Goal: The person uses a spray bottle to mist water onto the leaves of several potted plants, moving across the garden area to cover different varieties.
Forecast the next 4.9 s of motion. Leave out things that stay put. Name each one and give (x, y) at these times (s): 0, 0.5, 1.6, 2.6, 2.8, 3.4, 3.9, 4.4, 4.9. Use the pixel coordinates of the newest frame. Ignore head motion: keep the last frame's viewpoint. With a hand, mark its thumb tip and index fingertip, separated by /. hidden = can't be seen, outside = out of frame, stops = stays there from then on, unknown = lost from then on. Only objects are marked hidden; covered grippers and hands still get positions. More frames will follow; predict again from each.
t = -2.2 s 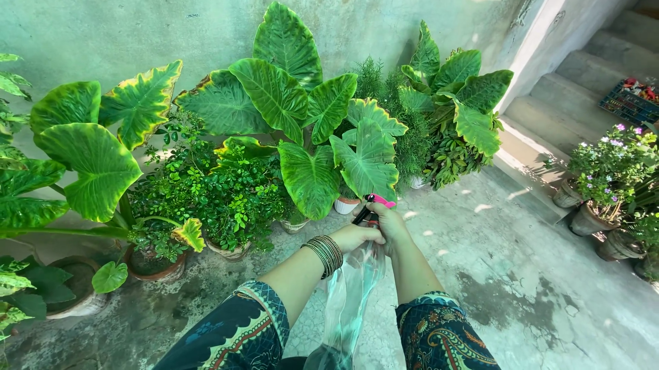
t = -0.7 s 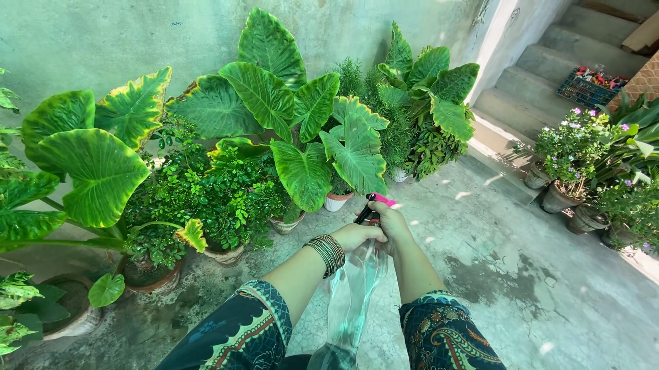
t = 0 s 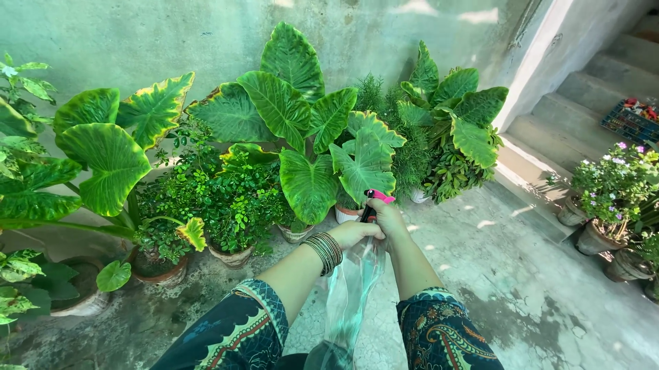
clear spray bottle with pink and black nozzle: (354, 275) (375, 253) (389, 243) (384, 240) (388, 242) (404, 249) (410, 253) stops
left hand: (380, 234)/(382, 236) (394, 212)/(394, 211) (408, 203)/(408, 204) (401, 200)/(400, 201) (406, 203)/(406, 204) (426, 211)/(425, 213) (433, 215)/(432, 217) stops
right hand: (370, 200)/(363, 204) (380, 181)/(373, 184) (393, 173)/(385, 181) (385, 173)/(375, 178) (391, 175)/(383, 180) (411, 183)/(402, 188) (419, 185)/(412, 189) (420, 187)/(412, 193) (421, 189)/(413, 194)

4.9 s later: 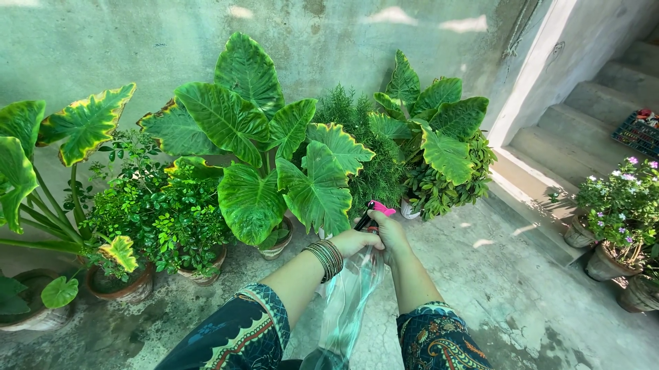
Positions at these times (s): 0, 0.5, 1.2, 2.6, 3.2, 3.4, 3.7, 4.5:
clear spray bottle with pink and black nozzle: (353, 283) (346, 281) (329, 275) (310, 268) (314, 268) stops
left hand: (381, 245)/(382, 246) (372, 240)/(373, 243) (350, 231)/(351, 236) (329, 223)/(330, 219) (333, 224)/(334, 224) stops
right hand: (370, 211)/(363, 216) (362, 206)/(356, 209) (337, 199)/(331, 206) (311, 193)/(305, 198) (316, 194)/(307, 203) (317, 195)/(309, 203) (322, 196)/(316, 202) (319, 194)/(310, 204)

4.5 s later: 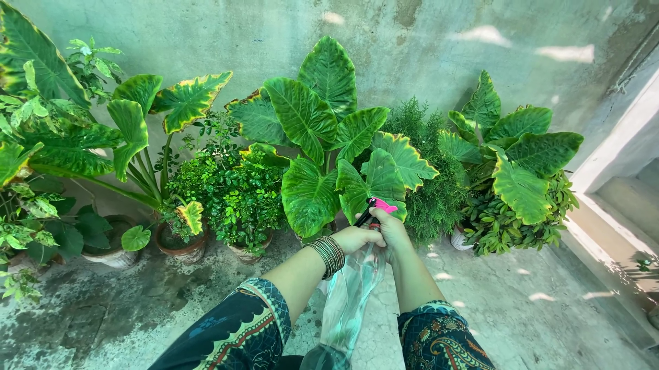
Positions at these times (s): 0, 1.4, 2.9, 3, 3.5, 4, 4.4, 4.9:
clear spray bottle with pink and black nozzle: (354, 281) (286, 254) (226, 246) (229, 246) (255, 242) (309, 220) (336, 212) (347, 215)
left hand: (382, 242)/(382, 246) (306, 210)/(310, 213) (242, 198)/(246, 201) (244, 199)/(248, 200) (276, 197)/(279, 195) (329, 181)/(332, 183) (355, 176)/(356, 179) (368, 180)/(368, 182)
right hand: (371, 209)/(361, 216) (292, 181)/(286, 185) (224, 170)/(219, 176) (227, 171)/(221, 177) (261, 170)/(256, 174) (316, 155)/(311, 156) (343, 150)/(336, 152) (357, 155)/(350, 158)

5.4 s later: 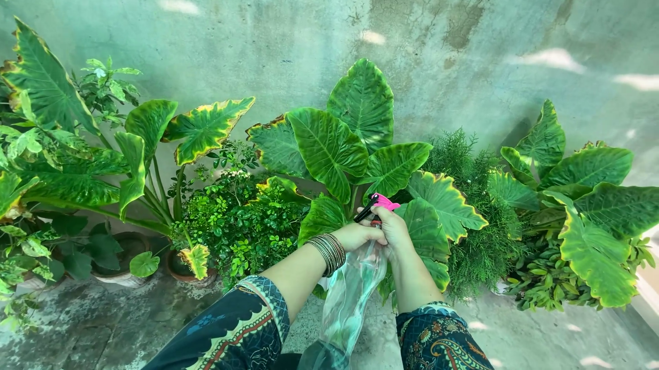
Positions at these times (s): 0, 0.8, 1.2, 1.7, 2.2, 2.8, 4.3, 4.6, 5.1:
clear spray bottle with pink and black nozzle: (354, 277) (356, 282) (358, 292) (357, 301) (364, 318) (381, 347) outside outside outside
left hand: (385, 239)/(386, 238) (390, 246)/(389, 246) (393, 255)/(393, 257) (391, 263)/(392, 266) (401, 281)/(402, 284) (427, 316)/(428, 317) (443, 347)/(441, 349) (442, 350)/(441, 351) (446, 356)/(444, 357)
right hand: (374, 207)/(367, 207) (384, 213)/(378, 212) (385, 222)/(376, 223) (383, 229)/(375, 230) (394, 244)/(386, 246) (423, 276)/(411, 275) (445, 304)/(437, 304) (445, 307)/(438, 305) (449, 314)/(433, 312)

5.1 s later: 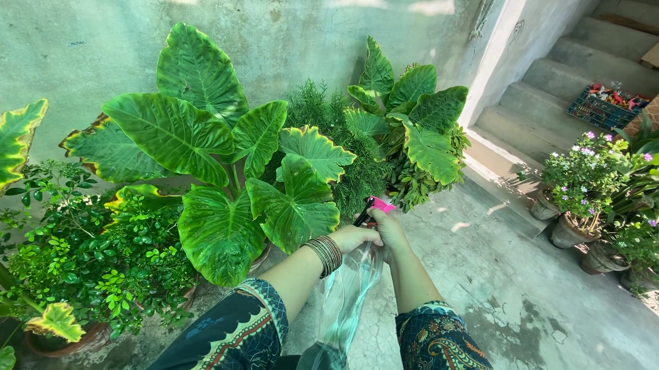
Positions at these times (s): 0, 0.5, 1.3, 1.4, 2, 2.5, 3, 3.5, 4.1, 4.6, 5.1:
clear spray bottle with pink and black nozzle: (351, 281) (349, 291) (332, 324) (331, 326) (327, 340) (331, 350) (327, 348) (325, 331) (321, 296) (321, 282) (325, 267)
left hand: (380, 241)/(379, 243) (382, 254)/(382, 257) (374, 289)/(375, 291) (374, 292)/(375, 294) (372, 307)/(373, 310) (376, 321)/(376, 325) (372, 318)/(373, 321) (367, 297)/(367, 302) (358, 258)/(359, 261) (355, 242)/(356, 244) (355, 226)/(357, 226)
right hand: (371, 211)/(360, 216) (377, 221)/(370, 224) (371, 252)/(358, 256) (370, 256)/(358, 258) (373, 268)/(361, 269) (380, 281)/(373, 282) (375, 280)/(365, 280) (369, 259)/(362, 261) (352, 223)/(347, 229) (345, 210)/(337, 214) (345, 188)/(331, 198)

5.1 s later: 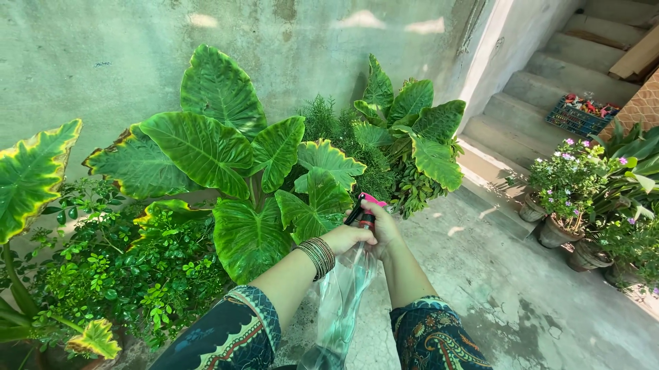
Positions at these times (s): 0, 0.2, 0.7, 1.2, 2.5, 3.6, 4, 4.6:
clear spray bottle with pink and black nozzle: (346, 280) (346, 279) (343, 279) (343, 280) (322, 281) (317, 290) (322, 297) (329, 307)
left hand: (373, 239)/(374, 238) (370, 238)/(372, 240) (370, 240)/(371, 242) (369, 241)/(371, 244) (348, 241)/(350, 241) (348, 250)/(349, 255) (355, 258)/(358, 260) (363, 268)/(365, 272)
right hand: (363, 202)/(349, 212) (357, 198)/(355, 202) (359, 205)/(355, 206) (358, 205)/(353, 209) (338, 208)/(333, 209) (342, 214)/(336, 218) (351, 220)/(345, 222) (361, 228)/(356, 229)

